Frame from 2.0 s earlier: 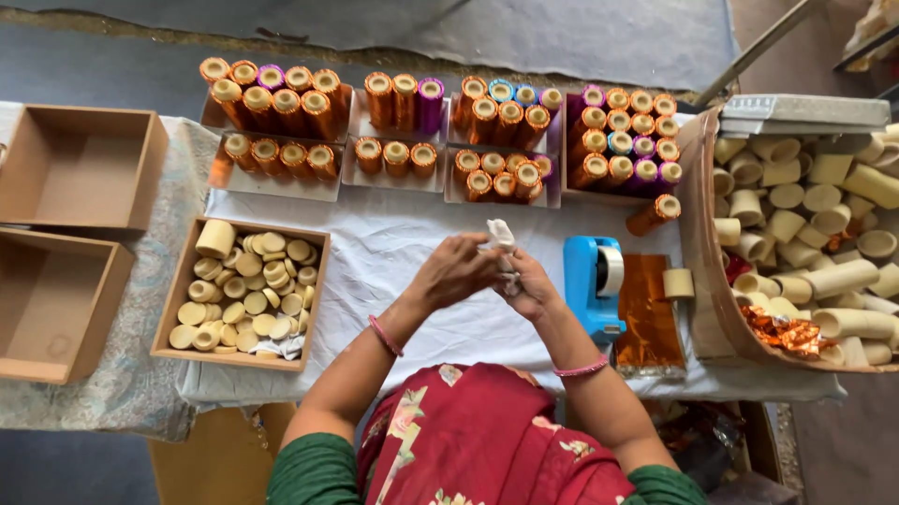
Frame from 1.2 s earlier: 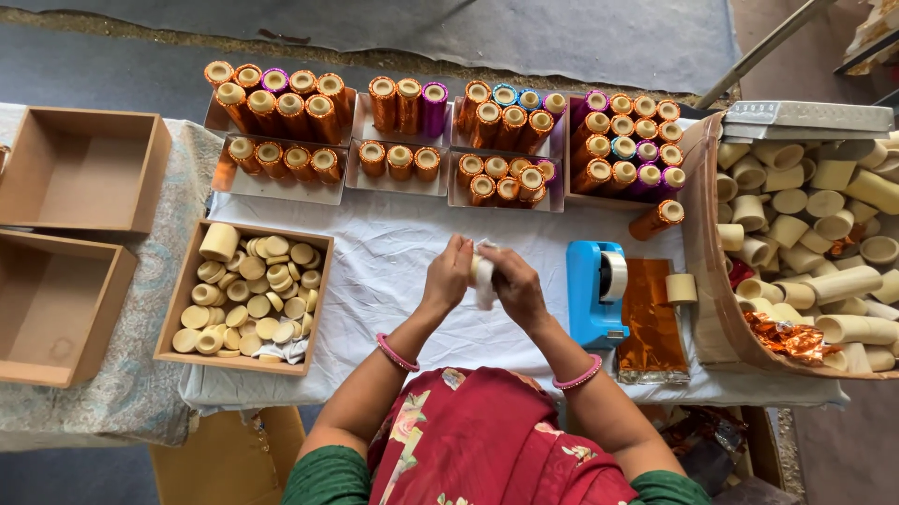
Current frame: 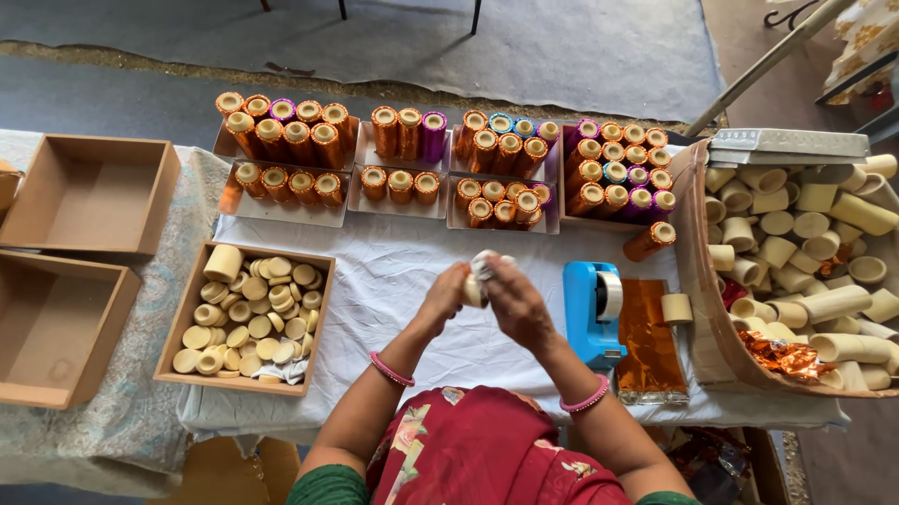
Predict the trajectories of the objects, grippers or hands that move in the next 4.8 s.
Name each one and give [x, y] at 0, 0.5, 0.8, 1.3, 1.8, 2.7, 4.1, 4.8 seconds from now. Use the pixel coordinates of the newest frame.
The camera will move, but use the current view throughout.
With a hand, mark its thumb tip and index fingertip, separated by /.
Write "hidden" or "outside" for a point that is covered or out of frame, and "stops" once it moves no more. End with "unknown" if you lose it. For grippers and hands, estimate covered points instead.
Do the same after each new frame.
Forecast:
white wiping cloth: [485, 267] [491, 281] [492, 282] [473, 279] [464, 285] [490, 300] [486, 293] [478, 303]
short cream cardboard tube: [472, 289] [474, 283] [474, 286] [456, 283] [453, 294] [473, 297] [453, 291] [462, 297]
left hand: [462, 262]/[474, 272] [469, 264]/[464, 269] [469, 270]/[463, 271] [440, 256]/[451, 269] [441, 272]/[456, 283] [463, 273]/[464, 280] [439, 267]/[448, 280] [455, 273]/[457, 290]
right hand: [496, 286]/[491, 271] [492, 284]/[481, 264] [488, 287]/[480, 268] [476, 299]/[470, 292] [481, 300]/[472, 288] [481, 298]/[478, 284] [487, 293]/[482, 290] [482, 296]/[479, 282]

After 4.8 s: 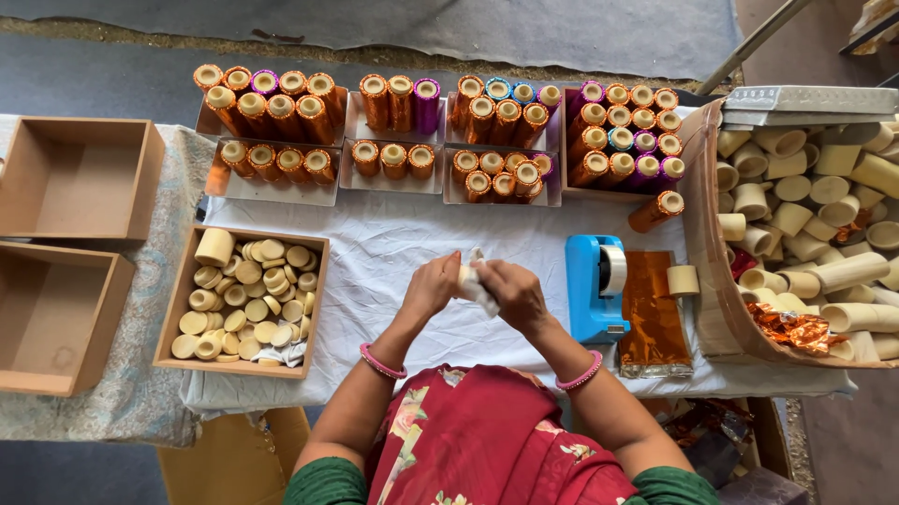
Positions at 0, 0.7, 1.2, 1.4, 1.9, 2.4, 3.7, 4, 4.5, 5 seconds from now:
white wiping cloth: [478, 285] [493, 269] [471, 283] [481, 270] [470, 269] [480, 278] [482, 278] [482, 280] [486, 266] [466, 253]
short cream cardboard tube: [462, 278] [464, 261] [449, 282] [460, 272] [459, 281] [461, 280] [465, 276] [465, 274] [467, 259] [461, 274]
left hand: [454, 254]/[457, 271] [473, 257]/[457, 250] [447, 251]/[454, 277] [451, 245]/[463, 271] [451, 253]/[452, 260] [452, 253]/[457, 273] [455, 253]/[460, 262] [461, 256]/[458, 256] [475, 263]/[459, 245] [445, 249]/[463, 269]
right hand: [481, 278]/[478, 263] [489, 272]/[475, 269] [466, 300]/[466, 291] [471, 288]/[472, 280] [472, 283]/[459, 262] [483, 272]/[483, 258] [482, 274]/[477, 259] [482, 271]/[477, 254] [492, 259]/[483, 250] [476, 276]/[467, 260]

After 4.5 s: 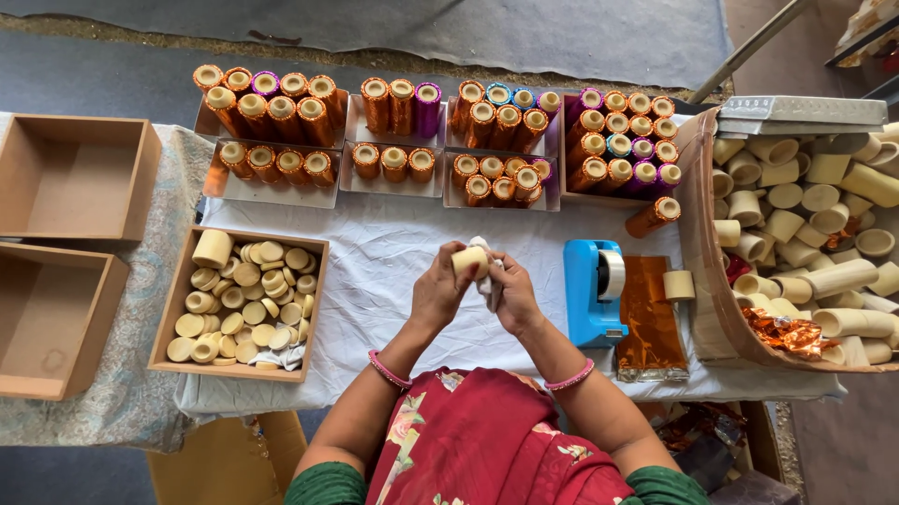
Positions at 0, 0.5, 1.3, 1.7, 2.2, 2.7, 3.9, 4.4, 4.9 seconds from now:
white wiping cloth: [486, 269] [467, 256] [488, 276] [488, 272] [484, 268] [472, 251] [480, 274] [476, 282] [485, 324]
short cream cardboard tube: [468, 262] [461, 277] [467, 276] [468, 278] [467, 260] [463, 287] [463, 288] stops
left hand: [476, 266]/[460, 248] [446, 251]/[462, 272] [462, 259]/[455, 260] [467, 266]/[456, 259] [478, 272]/[464, 249] [452, 259]/[464, 276] [464, 300]/[462, 274] [460, 305]/[464, 281] [459, 309]/[465, 282]
right hand: [491, 262]/[483, 253] [476, 279]/[469, 263] [480, 285]/[468, 268] [478, 277]/[468, 265] [502, 254]/[480, 257] [481, 285]/[474, 273] [478, 288]/[476, 281] [479, 305]/[472, 299] [472, 298]/[470, 293]

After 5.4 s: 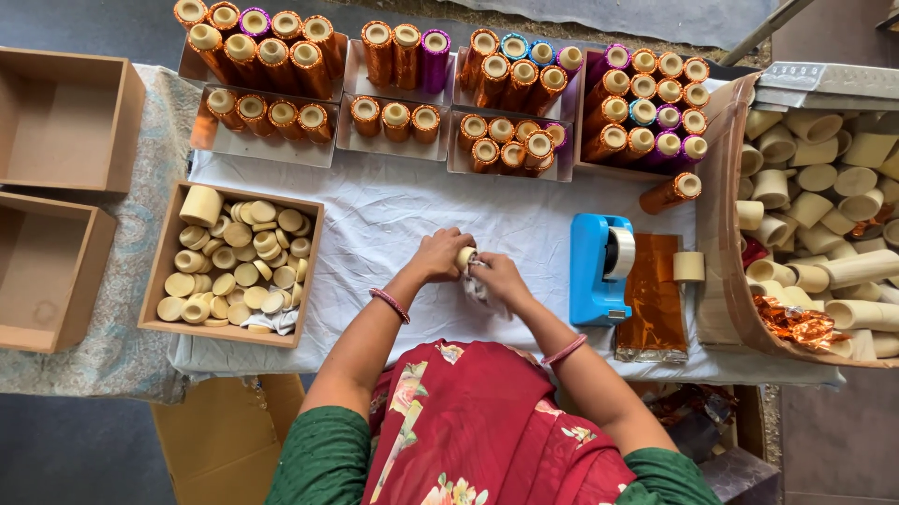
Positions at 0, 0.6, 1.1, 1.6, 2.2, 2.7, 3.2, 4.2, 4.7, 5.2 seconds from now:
white wiping cloth: [478, 285] [484, 254] [480, 261] [476, 251] [481, 273] [473, 254] [474, 262] [477, 258] [490, 287] [475, 257]
right hand: [476, 268]/[473, 261] [481, 265]/[480, 256] [481, 254]/[474, 239] [477, 277]/[465, 270] [488, 266]/[484, 258] [476, 256]/[484, 249] [473, 269]/[476, 260] [485, 276]/[482, 268] [489, 285]/[485, 285] [471, 284]/[473, 257]

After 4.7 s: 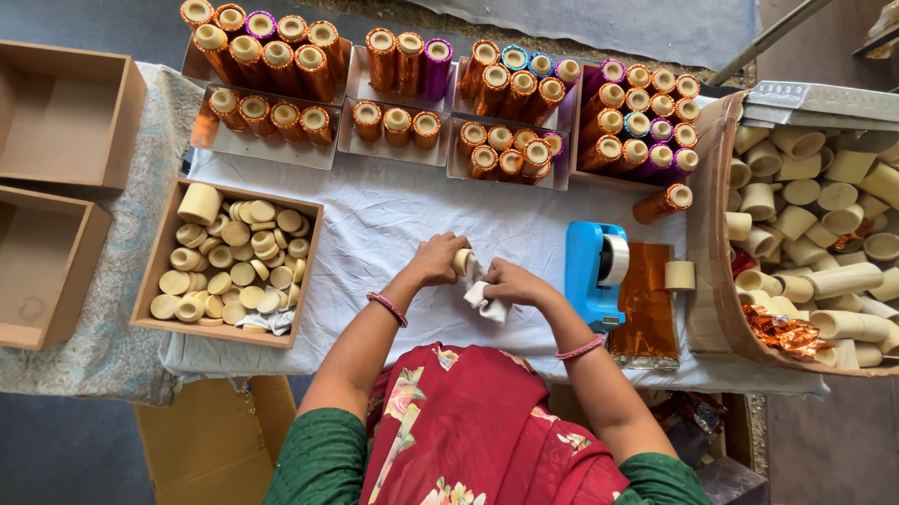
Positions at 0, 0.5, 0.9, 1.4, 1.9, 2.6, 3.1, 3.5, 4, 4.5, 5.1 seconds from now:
white wiping cloth: [483, 295] [471, 264] [480, 268] [474, 264] [467, 262] [474, 264] [471, 262] [468, 276] [475, 287] [473, 262] [468, 262]
right hand: [482, 293]/[479, 293] [466, 292]/[468, 265] [473, 273]/[468, 264] [476, 274]/[477, 264] [476, 279]/[475, 271] [474, 279]/[477, 274] [482, 276]/[476, 272] [477, 280]/[473, 266] [475, 272]/[470, 266] [476, 276]/[474, 269] [477, 274]/[477, 269]

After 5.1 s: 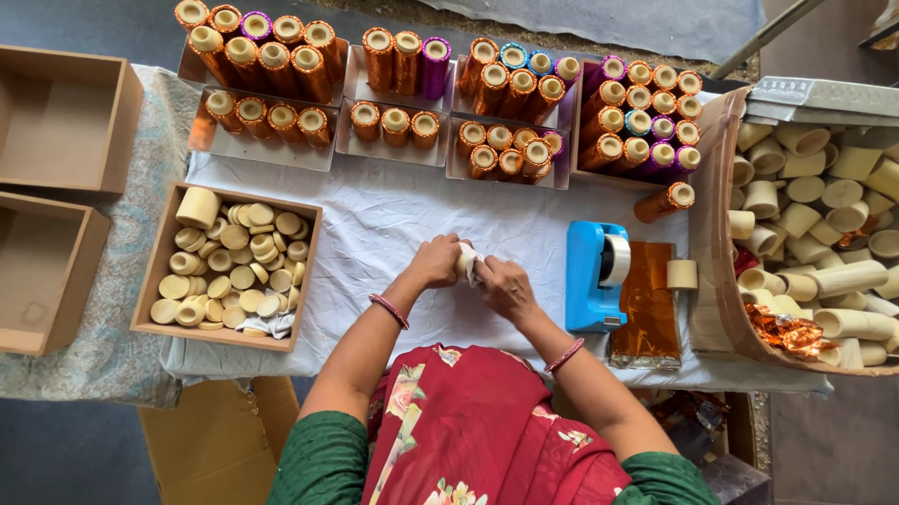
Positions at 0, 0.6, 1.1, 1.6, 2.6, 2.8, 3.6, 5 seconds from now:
white wiping cloth: [469, 264] [464, 265] [469, 266] [476, 271] [475, 270] [478, 283] [472, 271] [476, 271]

